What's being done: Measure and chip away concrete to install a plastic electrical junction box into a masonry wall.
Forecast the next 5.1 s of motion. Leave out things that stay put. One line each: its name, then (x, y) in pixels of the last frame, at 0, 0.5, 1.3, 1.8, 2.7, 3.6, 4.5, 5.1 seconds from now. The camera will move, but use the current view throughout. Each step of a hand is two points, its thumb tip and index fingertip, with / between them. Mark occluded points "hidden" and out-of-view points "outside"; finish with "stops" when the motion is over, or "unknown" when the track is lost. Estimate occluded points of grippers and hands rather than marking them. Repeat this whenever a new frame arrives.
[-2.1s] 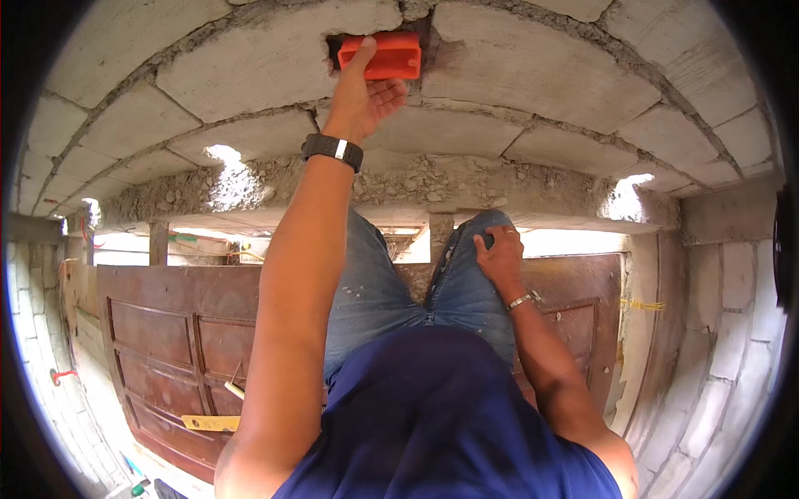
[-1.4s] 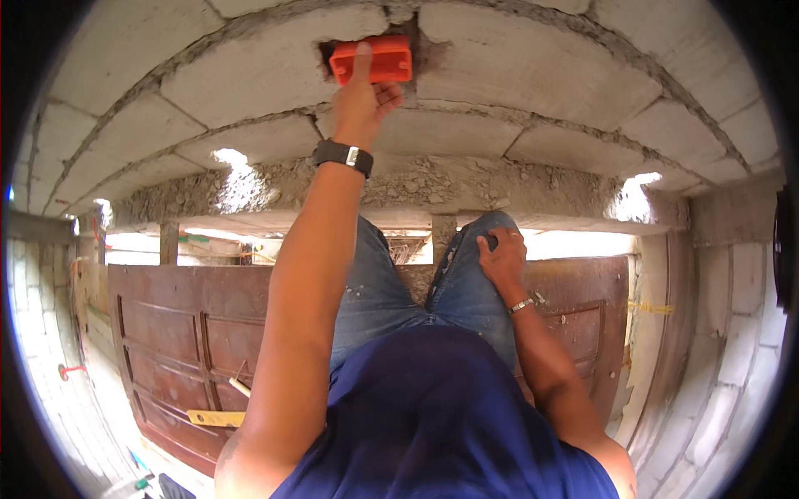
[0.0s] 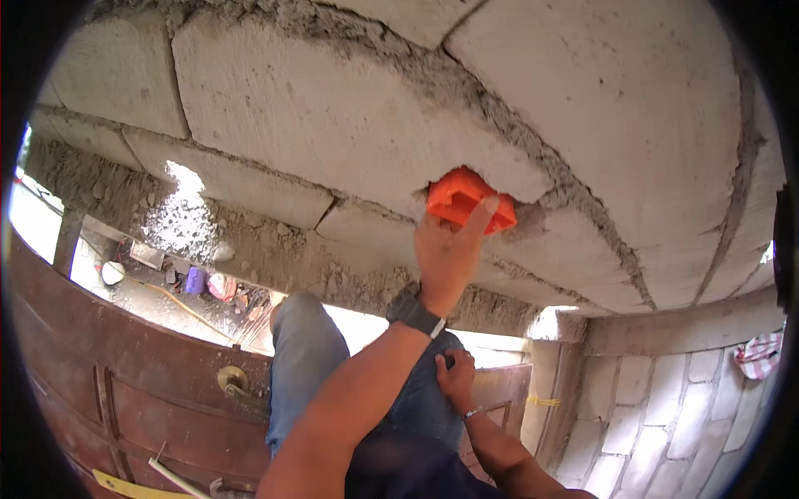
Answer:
orange plastic junction box: (471, 203) (431, 290) (118, 410) (161, 456) (143, 471) (147, 478) stops
white pipe with a nail through it: (180, 480) (180, 480) (180, 480) (180, 480) (180, 480) outside outside (358, 450)
claw hammer: (231, 490) (231, 490) (231, 490) (231, 490) (231, 490) (231, 490) outside (375, 432)
left hand: (487, 204)/(477, 209) (405, 275)/(398, 270) (126, 414)/(99, 406) (162, 452)/(152, 453) (170, 462)/(166, 473) (224, 481)/(217, 490) (215, 488)/(218, 494) (355, 403)/(342, 404)
right hand: (440, 358)/(449, 354) (444, 353)/(451, 350) (458, 346)/(459, 344) (450, 337)/(453, 334) outside (387, 395)/(384, 390) (383, 400)/(378, 395) (359, 433)/(343, 398)

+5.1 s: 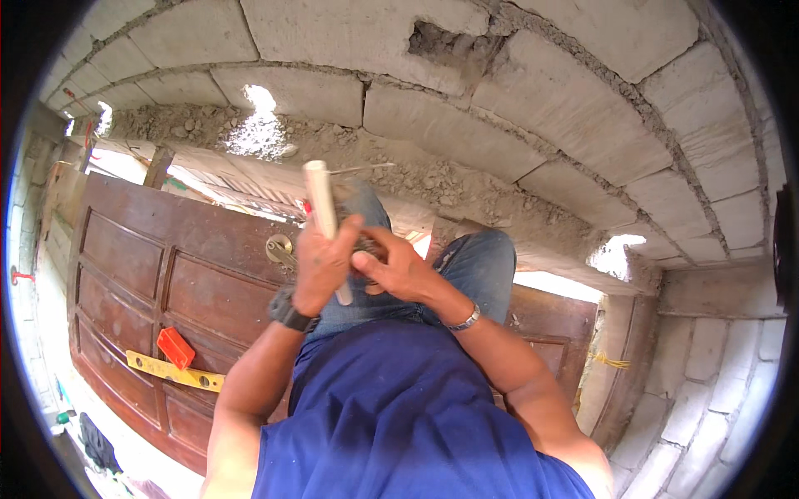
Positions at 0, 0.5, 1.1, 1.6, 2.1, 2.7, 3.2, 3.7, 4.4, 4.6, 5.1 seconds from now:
white pipe with a nail through it: (326, 222) (354, 244) (393, 120) (427, 78) (424, 69) (440, 85) (433, 75) (442, 84) (453, 85) (427, 78) (433, 71)
claw hammer: (366, 249) (402, 224) (517, 195) (495, 165) (457, 136) (382, 146) (407, 87) (319, 198) (350, 159) (408, 67) (339, 113)
left hand: (353, 217)/(346, 224) (378, 243)/(379, 251) (422, 132)/(421, 158) (433, 89)/(457, 113) (440, 92)/(461, 115) (471, 86)/(480, 115) (477, 91)/(479, 111) (472, 87)/(480, 111) (491, 98)/(492, 124) (460, 80)/(468, 103) (457, 85)/(466, 111)
right hand: (354, 256)/(357, 237) (404, 245)/(398, 255) (491, 228)/(502, 227) (488, 183)/(504, 159) (477, 139)/(476, 113) (426, 128)/(434, 113) (423, 88)/(428, 81) (395, 135)/(387, 129) (435, 112)/(430, 104) (397, 100)/(397, 87) (383, 106)/(381, 99)

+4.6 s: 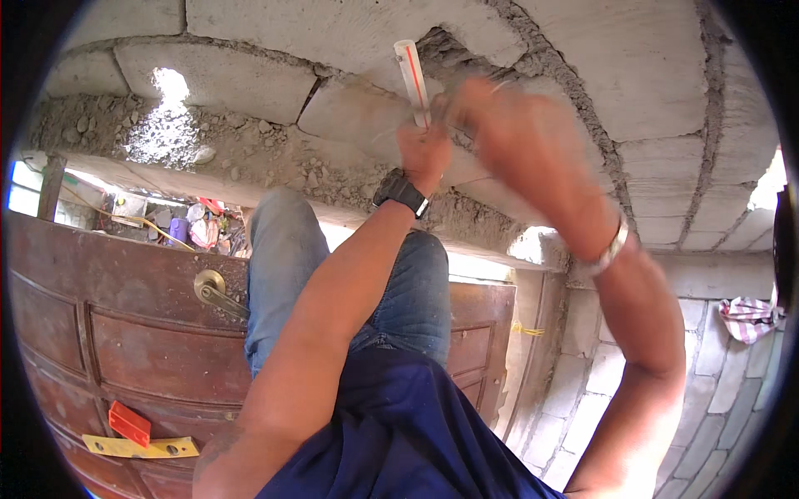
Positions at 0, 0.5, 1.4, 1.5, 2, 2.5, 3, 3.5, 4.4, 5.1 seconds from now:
white pipe with a nail through it: (416, 94) (419, 82) (420, 69) (415, 88) (405, 51) (414, 86) (430, 72) (394, 74) (402, 152) (387, 89)
claw hammer: (446, 110) (345, 164) (244, 244) (428, 64) (459, 115) (467, 60) (445, 109) (245, 276) (544, 261) (501, 245)
left hand: (448, 100)/(447, 124) (436, 99)/(438, 129) (447, 112)/(440, 125) (441, 112)/(435, 129) (425, 107)/(410, 127) (437, 98)/(427, 128) (415, 94)/(420, 113) (421, 98)/(411, 126) (405, 173)/(372, 172) (391, 108)/(352, 105)
right hand: (445, 169)/(453, 156) (439, 185)/(441, 178) (413, 171)/(418, 152) (480, 121)/(487, 104) (520, 168)/(526, 152) (494, 110)/(510, 92) (482, 153)/(499, 143) (448, 177)/(455, 178) (513, 286)/(510, 289) (467, 261)/(473, 254)

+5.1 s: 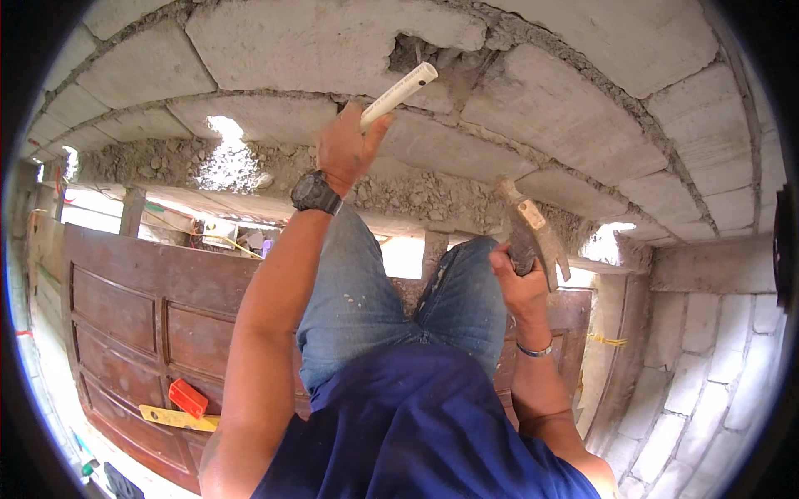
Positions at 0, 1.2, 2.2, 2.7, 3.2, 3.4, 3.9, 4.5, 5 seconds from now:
white pipe with a nail through it: (388, 102) (398, 99) (363, 125) (359, 208) (357, 205) (359, 203) (375, 122) (380, 93) (390, 89)
claw hammer: (526, 237) (445, 290) (482, 262) (459, 268) (461, 267) (460, 266) (493, 243) (560, 228) (557, 216)
left hand: (392, 119)/(364, 123) (407, 113)/(389, 120) (370, 143)/(365, 174) (358, 222)/(338, 231) (359, 219)/(339, 230) (360, 218)/(339, 229) (369, 145)/(337, 147) (373, 119)/(341, 119) (378, 119)/(346, 127)
right hand: (486, 256)/(499, 249) (449, 190)/(460, 163) (486, 276)/(493, 273) (473, 283)/(481, 282) (473, 283)/(483, 283) (473, 282)/(483, 282) (476, 253)/(486, 244) (508, 209)/(505, 200) (466, 162)/(461, 156)

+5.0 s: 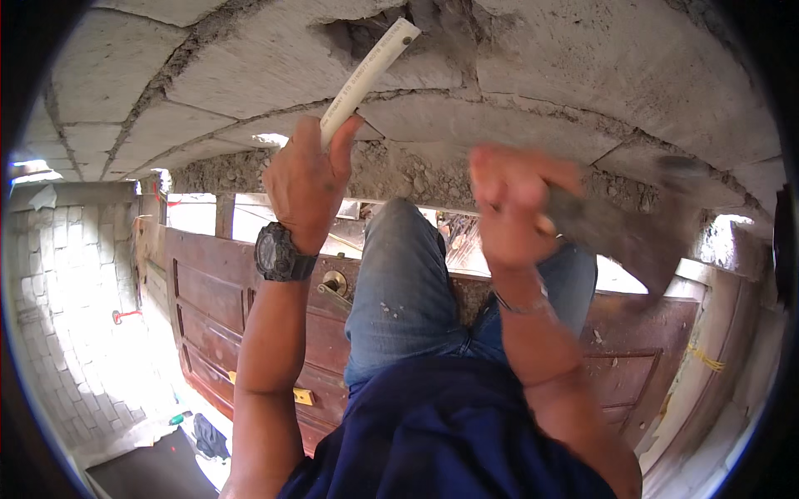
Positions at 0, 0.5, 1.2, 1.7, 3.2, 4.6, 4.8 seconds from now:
white pipe with a nail through it: (357, 86) (351, 87) (347, 80) (350, 81) (398, 90) (382, 80) (396, 89)
claw hammer: (618, 235) (439, 105) (715, 289) (472, 89) (384, 231) (215, 260) (260, 301)
left hand: (352, 126)/(319, 147) (351, 120)/(315, 142) (348, 118)/(308, 143) (350, 115)/(314, 138) (398, 114)/(413, 117) (428, 132)/(432, 127) (425, 139)/(437, 153)
right hand: (464, 160)/(463, 150) (433, 148)/(445, 141) (567, 176)/(540, 185) (446, 151)/(461, 144) (407, 233)/(391, 198) (274, 240)/(255, 232) (326, 286)/(305, 280)

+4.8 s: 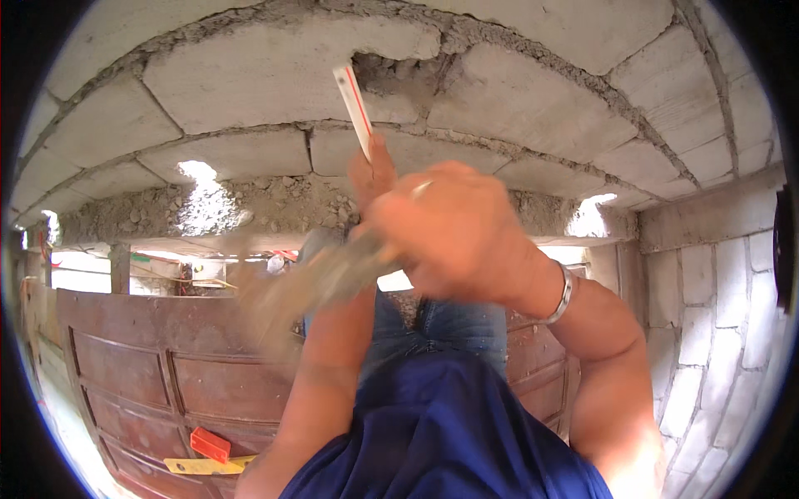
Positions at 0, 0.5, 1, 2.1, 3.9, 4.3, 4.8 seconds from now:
white pipe with a nail through it: (358, 120) (327, 224) (329, 238) (362, 123) (362, 143) (365, 138) (363, 150)
claw hammer: (312, 282) (476, 261) (464, 257) (483, 241) (527, 196) (405, 151) (433, 146)
left hand: (384, 160)/(382, 176) (329, 242)/(315, 254) (335, 256)/(317, 264) (359, 151)/(324, 164) (358, 168)/(323, 183) (358, 167)/(323, 181) (362, 174)/(328, 182)
right hand: (396, 244)/(397, 230) (477, 280)/(490, 279) (470, 278)/(482, 274) (474, 259)/(484, 261) (492, 210)/(487, 226) (394, 183)/(398, 193) (408, 177)/(413, 191)

